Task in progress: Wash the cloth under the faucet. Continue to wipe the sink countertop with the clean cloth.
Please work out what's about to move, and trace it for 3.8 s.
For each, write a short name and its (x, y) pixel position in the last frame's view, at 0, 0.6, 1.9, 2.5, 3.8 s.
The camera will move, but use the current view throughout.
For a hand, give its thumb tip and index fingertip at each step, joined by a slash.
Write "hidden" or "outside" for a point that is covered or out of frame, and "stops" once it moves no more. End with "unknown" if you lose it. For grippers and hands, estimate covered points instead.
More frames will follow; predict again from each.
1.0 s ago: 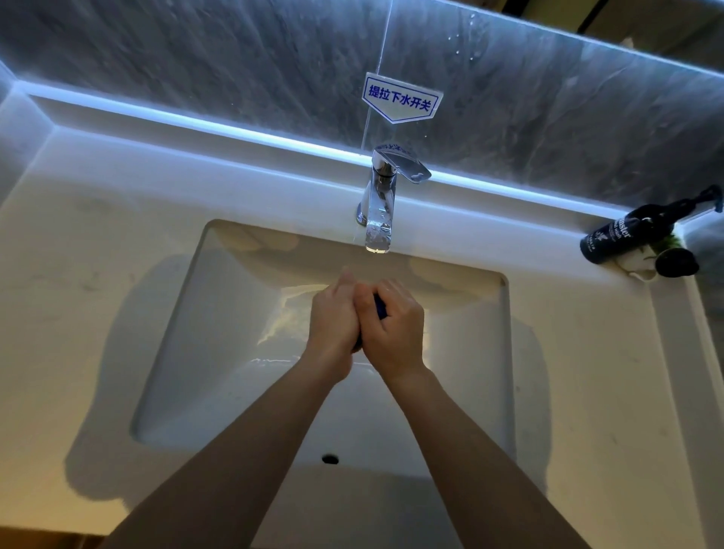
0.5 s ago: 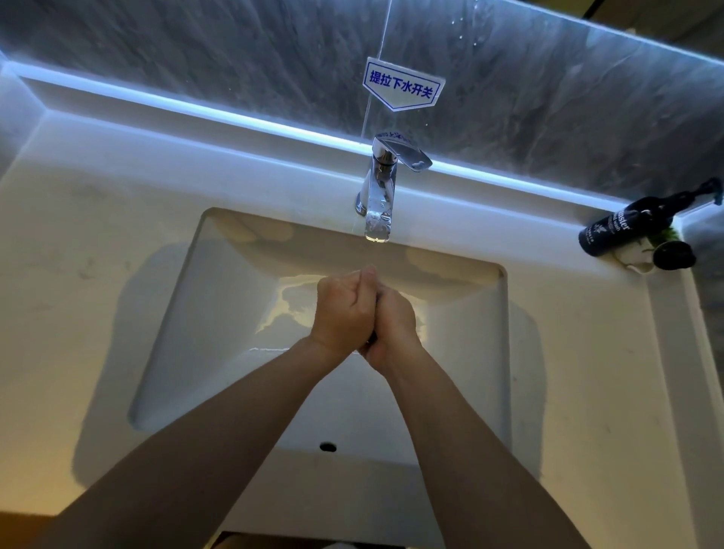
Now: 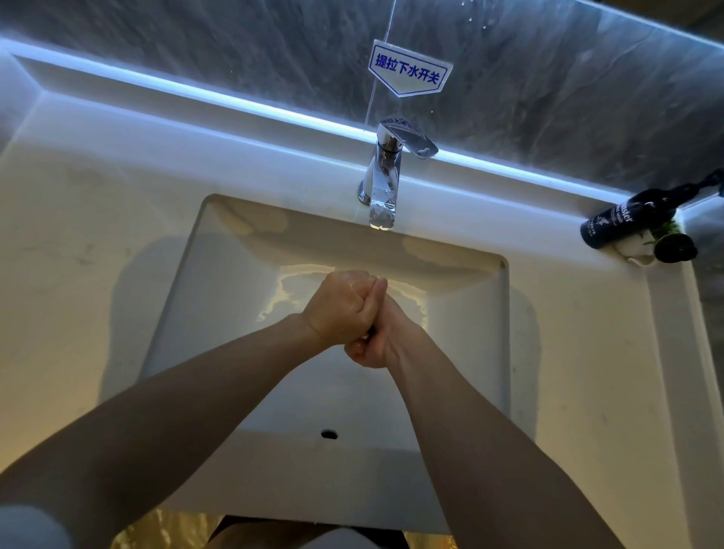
dark blue cloth: (360, 314) (343, 299) (280, 320) (70, 239) outside
left hand: (379, 275)/(366, 305) (323, 267)/(334, 266) (227, 298)/(244, 318) outside/(3, 226) outside
right hand: (351, 295)/(360, 310) (355, 287)/(355, 283) (293, 288)/(297, 280) (88, 202)/(104, 197) outside

